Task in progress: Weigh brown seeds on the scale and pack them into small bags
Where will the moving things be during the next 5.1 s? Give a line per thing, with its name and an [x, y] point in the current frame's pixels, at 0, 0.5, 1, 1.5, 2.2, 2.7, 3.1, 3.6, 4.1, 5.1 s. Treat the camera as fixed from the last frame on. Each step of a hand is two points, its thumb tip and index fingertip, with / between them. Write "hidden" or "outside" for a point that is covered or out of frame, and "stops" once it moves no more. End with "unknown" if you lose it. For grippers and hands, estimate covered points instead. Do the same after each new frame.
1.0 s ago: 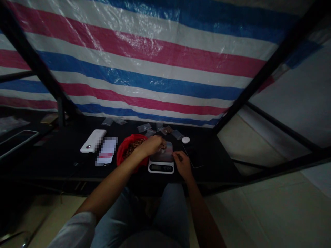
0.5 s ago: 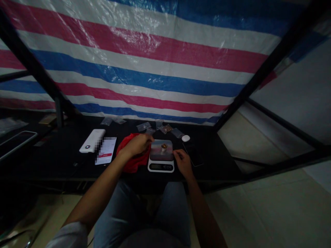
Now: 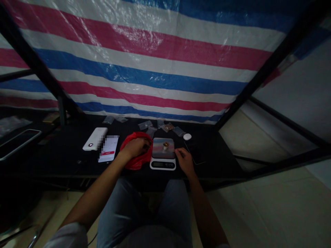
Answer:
left hand: [145, 150]/[150, 149] [145, 144]/[150, 144] [164, 144]/[169, 148] [166, 144]/[174, 140] [166, 144]/[173, 146] [162, 141]/[170, 142] [141, 152]/[145, 148] [143, 145]/[148, 146] [170, 141]/[171, 141] [168, 144]/[172, 140]

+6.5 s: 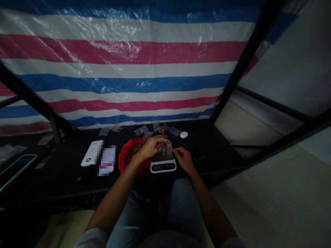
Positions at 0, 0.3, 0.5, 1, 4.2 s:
small clear zip bag: [147, 135] [147, 135] [147, 135] [150, 135] [146, 147]
left hand: [163, 143]/[169, 142] [162, 143]/[169, 141] [159, 141]/[165, 139] [153, 135]/[147, 131] [149, 149]/[149, 140]
right hand: [174, 150]/[172, 153] [174, 150]/[172, 153] [174, 150]/[172, 152] [166, 152]/[166, 153] unknown

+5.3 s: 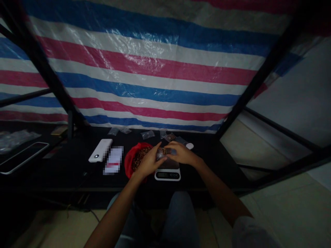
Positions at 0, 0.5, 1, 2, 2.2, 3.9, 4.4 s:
small clear plastic cup: [167, 152] [164, 149] [166, 143] hidden hidden [168, 157] [168, 157]
small clear zip bag: [160, 153] [159, 152] [159, 149] [155, 155] [151, 161] [157, 142] [157, 142]
left hand: [165, 157]/[161, 143] [164, 156]/[161, 141] [162, 152]/[158, 139] [158, 159]/[151, 141] [153, 165]/[147, 148] [145, 161]/[149, 161] [147, 159]/[150, 159]
right hand: [167, 155]/[163, 150] [166, 152]/[160, 151] [167, 147]/[166, 142] [160, 156]/[158, 157] [154, 160]/[153, 163] [174, 137]/[173, 145] [174, 137]/[172, 145]

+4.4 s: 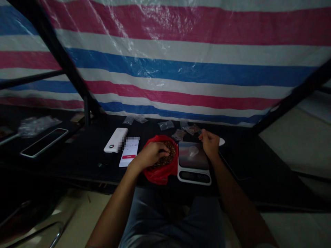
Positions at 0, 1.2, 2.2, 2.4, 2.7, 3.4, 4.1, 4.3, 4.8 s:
left hand: [168, 154]/[171, 154] [194, 150]/[198, 154] [201, 150]/[205, 149] [202, 152]/[205, 150] [201, 152]/[205, 151] [167, 159]/[173, 155] [171, 151]/[176, 151] [184, 147]/[188, 146] [197, 150]/[201, 150]
right hand: [202, 129]/[199, 138] [202, 129]/[199, 138] [199, 147]/[198, 146] [200, 154]/[198, 152] [201, 156]/[199, 155] [197, 150]/[193, 147] [198, 136]/[198, 141] stops

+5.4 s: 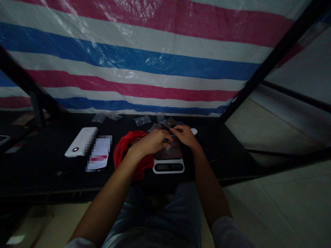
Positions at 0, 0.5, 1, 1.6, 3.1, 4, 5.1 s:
left hand: [169, 145]/[174, 146] [154, 141]/[159, 143] unknown

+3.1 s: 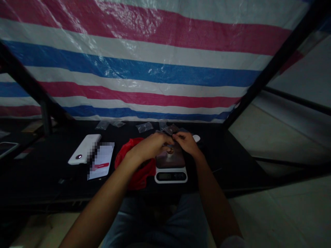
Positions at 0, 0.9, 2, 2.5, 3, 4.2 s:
left hand: [168, 149]/[174, 149] [169, 150]/[173, 152] [157, 150]/[161, 151] [169, 152]/[175, 155] [168, 152]/[177, 151] [168, 150]/[180, 145]

